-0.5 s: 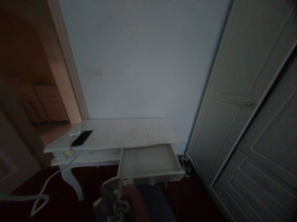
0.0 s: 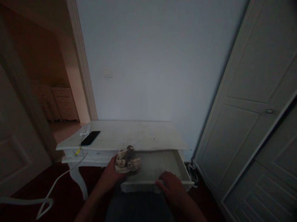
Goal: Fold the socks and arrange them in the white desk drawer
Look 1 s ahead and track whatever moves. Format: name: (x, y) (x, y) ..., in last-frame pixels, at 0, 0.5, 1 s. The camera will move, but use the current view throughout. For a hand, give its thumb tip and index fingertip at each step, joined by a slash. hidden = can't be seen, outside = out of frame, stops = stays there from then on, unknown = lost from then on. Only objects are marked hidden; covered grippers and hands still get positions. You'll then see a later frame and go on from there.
white desk drawer: (155, 168) (156, 170) (154, 178)
left hand: (129, 172)/(123, 155) (128, 170)/(126, 160) (131, 161)/(127, 157)
right hand: (156, 186)/(158, 179) (156, 187)/(159, 187) (156, 204)/(158, 196)

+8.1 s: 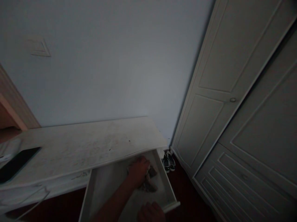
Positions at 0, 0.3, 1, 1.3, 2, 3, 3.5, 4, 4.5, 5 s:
patterned beige and gray cloth: (147, 178) (150, 197) (153, 193) (151, 165) (149, 185) (126, 201) (136, 199) (129, 213) (129, 218) (129, 213)
white desk drawer: (129, 190) (126, 193) (127, 192) (126, 194) (125, 199) (125, 204) (125, 208) stops
left hand: (145, 173)/(150, 165) (146, 202)/(151, 196) (151, 197)/(155, 190) (148, 161)/(151, 154) (147, 190)/(147, 180) (127, 207)/(124, 193) (140, 214)/(137, 181) outside/(133, 187) outside/(133, 212) outside/(135, 202)
right hand: (135, 209)/(140, 216) outside/(137, 218) outside/(140, 220) (140, 213)/(141, 220) outside/(139, 221) unknown

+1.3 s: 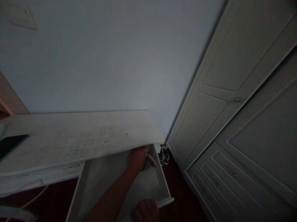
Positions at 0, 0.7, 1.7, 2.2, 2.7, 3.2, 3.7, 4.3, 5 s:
patterned beige and gray cloth: (148, 160) (145, 179) (120, 194) (131, 193) (124, 207) (123, 212) (123, 207) (114, 210) (72, 197)
white desk drawer: (121, 187) (119, 192) (119, 199) (119, 203) (119, 203) (119, 203) (119, 203) (119, 203) (124, 190)
left hand: (144, 155)/(148, 149) (142, 183)/(142, 173) (121, 200)/(118, 186) (134, 208)/(133, 176) outside/(128, 181) outside/(127, 206) outside/(130, 196) (121, 214)/(123, 191) (73, 201)/(77, 183)
right hand: (134, 206)/(135, 213) outside/(133, 214) unknown

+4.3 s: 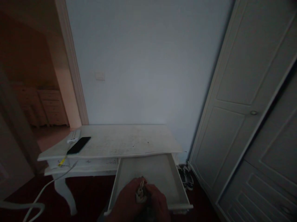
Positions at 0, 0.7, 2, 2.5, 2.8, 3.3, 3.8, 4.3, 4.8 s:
patterned beige and gray cloth: (142, 193) (113, 183) (122, 167) (121, 170) (120, 173) (118, 177) (141, 177) (157, 185) (151, 190)
left hand: (147, 199)/(147, 183) (114, 185)/(115, 174) (134, 169)/(140, 167) unknown
right hand: (153, 196)/(143, 187) (148, 189)/(151, 196) unknown

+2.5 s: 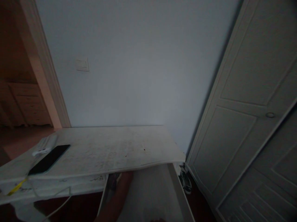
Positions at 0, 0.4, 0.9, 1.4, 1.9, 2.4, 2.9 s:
patterned beige and gray cloth: (110, 189) (108, 193) (105, 201) (135, 198) (156, 208) (149, 218) (117, 212)

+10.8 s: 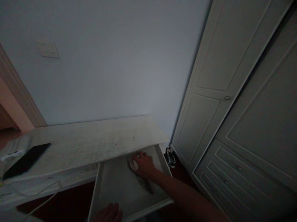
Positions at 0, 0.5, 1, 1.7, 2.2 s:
patterned beige and gray cloth: (140, 171) (129, 195) (133, 173) (144, 177) (117, 192)
right hand: (134, 172)/(132, 159) (127, 204)/(118, 197) (124, 175)/(123, 162) (138, 179)/(133, 166) (106, 197)/(103, 181)

